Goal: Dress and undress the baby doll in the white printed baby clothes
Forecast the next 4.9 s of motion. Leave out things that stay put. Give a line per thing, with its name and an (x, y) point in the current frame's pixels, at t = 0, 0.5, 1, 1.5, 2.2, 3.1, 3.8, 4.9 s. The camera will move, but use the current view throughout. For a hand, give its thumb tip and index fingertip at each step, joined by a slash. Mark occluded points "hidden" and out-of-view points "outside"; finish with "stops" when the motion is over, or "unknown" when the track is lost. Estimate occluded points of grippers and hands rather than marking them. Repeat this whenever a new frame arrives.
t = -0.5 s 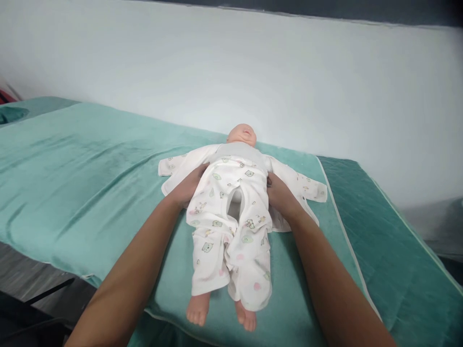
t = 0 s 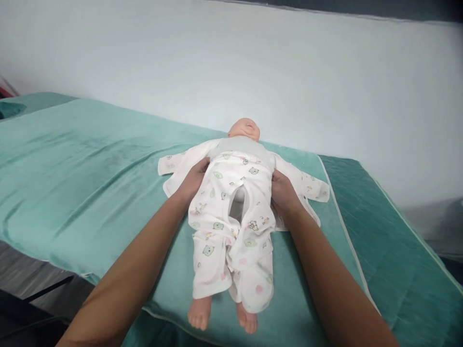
left hand: (225, 168)/(225, 165) (221, 171)/(223, 167) (216, 172)/(213, 164) (215, 170)/(210, 164) (215, 161)/(211, 159) (224, 161)/(221, 165) (223, 148)/(219, 152) (219, 160)/(229, 150)
right hand: (257, 178)/(253, 168) (260, 181)/(256, 171) (265, 179)/(265, 174) (267, 169)/(267, 169) (261, 175)/(263, 175) (258, 163)/(262, 166) (253, 152)/(256, 159) (259, 160)/(248, 153)

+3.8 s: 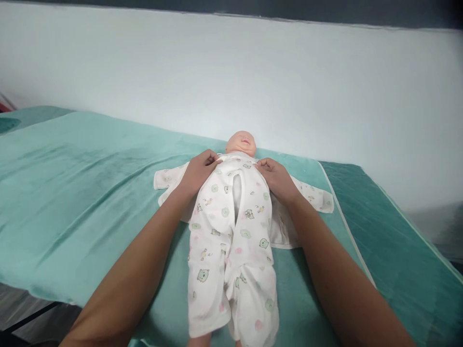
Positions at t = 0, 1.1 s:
left hand: (222, 161)/(219, 164) (218, 173)/(229, 162)
right hand: (254, 164)/(257, 170) (261, 172)/(249, 165)

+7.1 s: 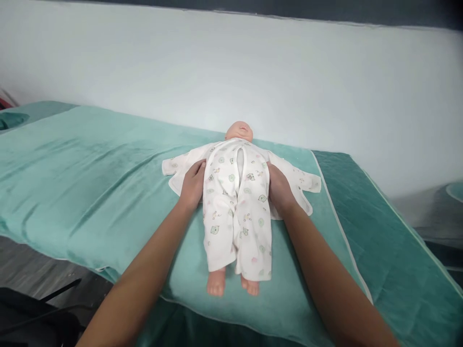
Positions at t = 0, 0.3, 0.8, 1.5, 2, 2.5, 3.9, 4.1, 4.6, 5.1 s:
white printed baby pants: (237, 205) (236, 212) (233, 218) (226, 225) (231, 226) (237, 221) (241, 210) (238, 209) (236, 211) (234, 215)
left hand: (208, 165)/(213, 164) (201, 205)/(205, 199) (207, 283)/(208, 268) (193, 291)/(198, 292) (212, 314)/(226, 302) (236, 293)/(248, 290) (223, 205)/(228, 189) (223, 206)/(228, 193) (222, 202)/(223, 194) (211, 213)/(208, 216)
right hand: (268, 163)/(259, 162) (253, 232)/(256, 203) (232, 273)/(223, 276) (222, 304)/(213, 309) (269, 292)/(263, 274) (264, 294)/(260, 294) (255, 215)/(251, 206) (251, 214)/(246, 208) (250, 220)/(246, 209) unknown

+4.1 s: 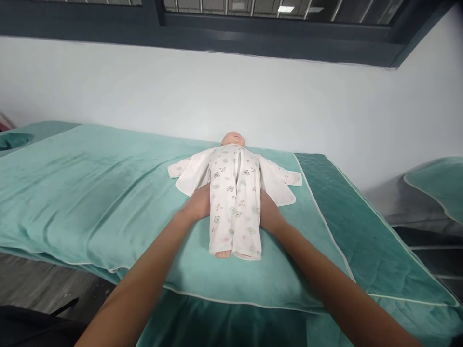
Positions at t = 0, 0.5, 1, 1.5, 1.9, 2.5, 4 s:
white printed baby pants: (236, 200) (234, 202) (233, 205) (232, 209) stops
white printed baby shirt: (271, 177) (271, 177) (271, 177) (268, 184) (268, 182) (243, 177) (235, 186)
left hand: (224, 200)/(227, 190) (222, 196)/(222, 191) (214, 206)/(212, 209) (194, 193)/(199, 191) (184, 187)/(177, 183) (183, 184)/(181, 189) (231, 145)/(229, 146)

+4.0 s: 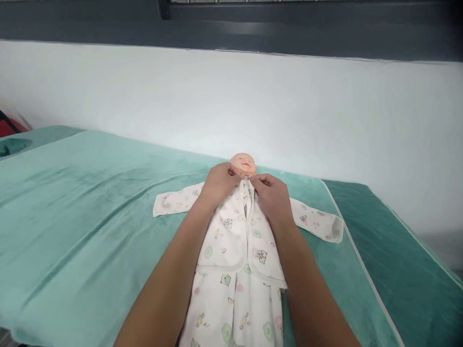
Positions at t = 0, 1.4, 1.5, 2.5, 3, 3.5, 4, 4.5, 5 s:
left hand: (242, 178)/(240, 179) (242, 179)/(239, 186) (244, 179)/(239, 187) (242, 182)/(248, 183) (235, 184)/(247, 182) (236, 186)/(242, 191) (242, 198)/(241, 203) (245, 193)/(243, 198) (248, 195)/(245, 199)
right hand: (252, 178)/(250, 183) (249, 184)/(246, 186) (249, 184)/(246, 187) (258, 177)/(253, 180) (256, 178)/(250, 179) (247, 190)/(255, 200) (252, 204)/(258, 210) (252, 200)/(260, 208) (250, 194)/(257, 202)

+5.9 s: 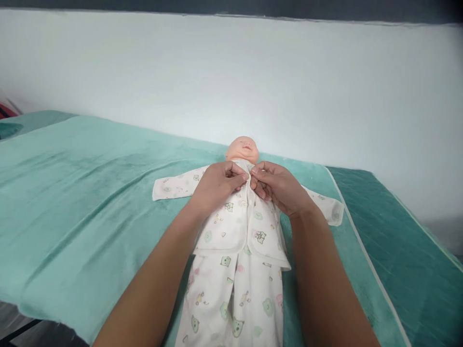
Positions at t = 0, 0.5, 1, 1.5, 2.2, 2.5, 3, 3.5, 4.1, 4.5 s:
left hand: (249, 177)/(245, 183) (250, 181)/(248, 188) (242, 185)/(247, 185) (241, 187)/(243, 188) (243, 183)/(247, 184) (237, 172)/(242, 172) (237, 171)/(249, 161) (238, 172)/(248, 163) stops
right hand: (249, 168)/(254, 179) (249, 165)/(252, 173) (248, 166)/(251, 175) (246, 168)/(250, 176) (248, 175)/(251, 174) (261, 162)/(264, 161) (261, 169)/(251, 168) (262, 169)/(251, 166) (264, 173)/(249, 170) (264, 171)/(248, 166)

